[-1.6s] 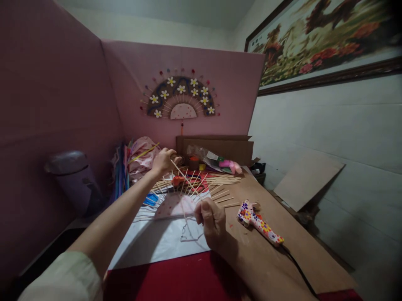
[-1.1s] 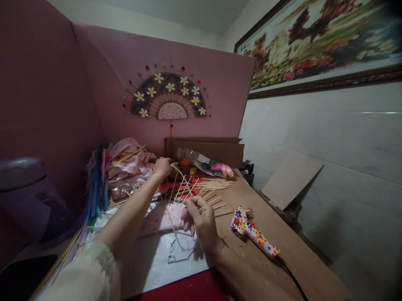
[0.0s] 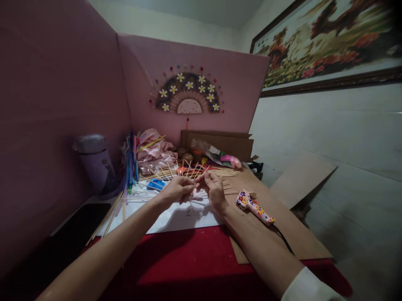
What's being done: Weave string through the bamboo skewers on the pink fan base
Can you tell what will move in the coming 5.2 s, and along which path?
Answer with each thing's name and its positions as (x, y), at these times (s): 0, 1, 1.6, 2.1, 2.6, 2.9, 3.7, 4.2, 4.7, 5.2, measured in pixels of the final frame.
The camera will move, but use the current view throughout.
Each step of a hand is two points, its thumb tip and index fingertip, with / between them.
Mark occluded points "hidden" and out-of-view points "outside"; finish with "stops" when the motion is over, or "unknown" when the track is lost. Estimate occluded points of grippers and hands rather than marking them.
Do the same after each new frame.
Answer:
pale pink string: (197, 181) (179, 187) (181, 191) (181, 185) (191, 183) (189, 181) (189, 186) (191, 183) (193, 177) (195, 179)
left hand: (197, 186)/(195, 187) (181, 176)/(176, 183) (177, 174)/(176, 178) (173, 178)/(169, 178) (189, 185)/(189, 189) (183, 179)/(179, 185) (191, 188)/(187, 185) (186, 180)/(183, 184) (188, 185)/(187, 179) (187, 186)/(188, 188)

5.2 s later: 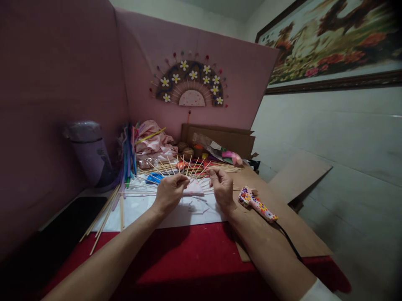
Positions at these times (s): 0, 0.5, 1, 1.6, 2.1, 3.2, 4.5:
pale pink string: (199, 174) (193, 181) (192, 183) (190, 182) (194, 184) (188, 179) (184, 195)
left hand: (189, 181)/(190, 184) (196, 180)/(192, 186) (189, 186)/(189, 190) (186, 185)/(186, 189) (188, 180)/(184, 186) (171, 175)/(172, 178) (158, 195)/(163, 197)
right hand: (208, 171)/(205, 174) (196, 180)/(196, 183) (196, 180)/(197, 186) (194, 182)/(192, 185) (201, 174)/(202, 183) (203, 181)/(204, 182) (206, 197)/(206, 199)

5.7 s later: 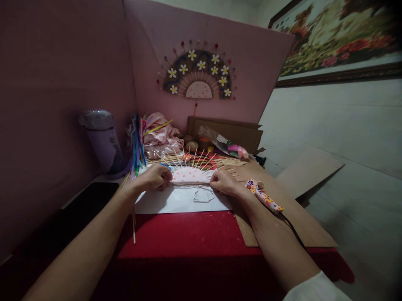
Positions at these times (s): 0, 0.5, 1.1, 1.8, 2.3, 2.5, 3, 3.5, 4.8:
pale pink string: (191, 183) (190, 184) (190, 185) (203, 176) (202, 172) (201, 172) (200, 174) (199, 175) (202, 172)
left hand: (167, 184)/(170, 182) (164, 183)/(170, 181) (164, 181)/(171, 180) (201, 173)/(201, 175) (203, 171)/(203, 171) (204, 171)/(203, 171) (203, 172)/(200, 173) (203, 172)/(200, 176) (207, 172)/(205, 178)
right hand: (216, 185)/(213, 191) (215, 186)/(213, 191) (212, 184)/(211, 187) (206, 173)/(208, 174) (203, 173)/(204, 174) (202, 173)/(203, 175) (200, 176)/(197, 177) (200, 173)/(197, 170) (205, 170)/(205, 172)

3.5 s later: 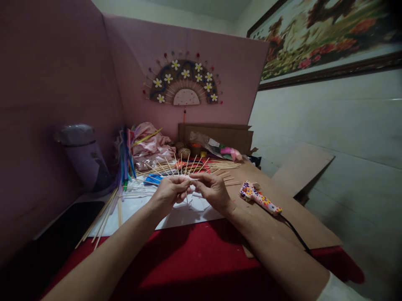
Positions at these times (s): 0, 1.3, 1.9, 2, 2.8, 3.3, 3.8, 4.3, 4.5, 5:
left hand: (194, 180)/(192, 185) (198, 180)/(197, 186) (194, 183)/(193, 184) (193, 183)/(193, 183) (193, 181)/(193, 181) (194, 182)/(192, 185) (192, 179)/(192, 184) (185, 181)/(187, 183) (185, 176)/(187, 176) (194, 182)/(194, 185)
right hand: (192, 182)/(189, 179) (196, 177)/(197, 180) (198, 175)/(200, 180) (198, 175)/(200, 180) (198, 175)/(202, 181) (197, 177)/(200, 185) (195, 179)/(199, 183) (196, 181)/(198, 186) (195, 178)/(197, 183) (193, 178)/(197, 182)

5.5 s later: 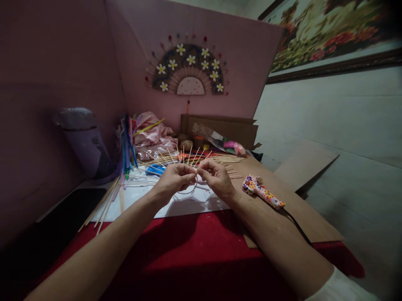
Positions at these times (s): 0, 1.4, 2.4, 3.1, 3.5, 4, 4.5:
pale pink string: (196, 181) (197, 185) (196, 182) (195, 186) (192, 171) (190, 187) (193, 177)
left hand: (201, 174)/(197, 176) (201, 172)/(194, 180) (197, 174)/(198, 176) (200, 173)/(196, 180) (193, 167)/(190, 169) (190, 167)/(189, 169) (200, 175)/(192, 179)
right hand: (197, 170)/(200, 174) (198, 167)/(198, 170) (197, 168)/(201, 179) (198, 170)/(199, 178) (194, 172)/(196, 179) (184, 192)/(188, 200) (194, 171)/(196, 173)

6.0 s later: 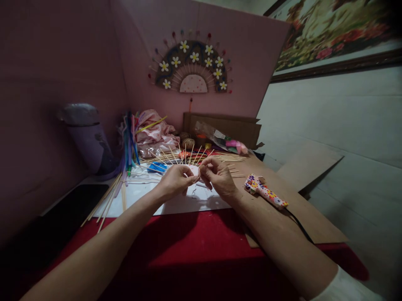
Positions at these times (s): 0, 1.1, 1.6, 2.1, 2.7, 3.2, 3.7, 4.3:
pale pink string: (199, 176) (199, 172) (197, 171) (198, 171) (199, 169) (201, 168) (202, 169) (198, 169)
left hand: (200, 176)/(194, 182) (205, 178)/(199, 177) (199, 176)/(195, 178) (196, 173)/(196, 173) (196, 169)/(196, 173) (197, 170)/(199, 171) (197, 170)/(201, 170) (193, 166)/(194, 169)

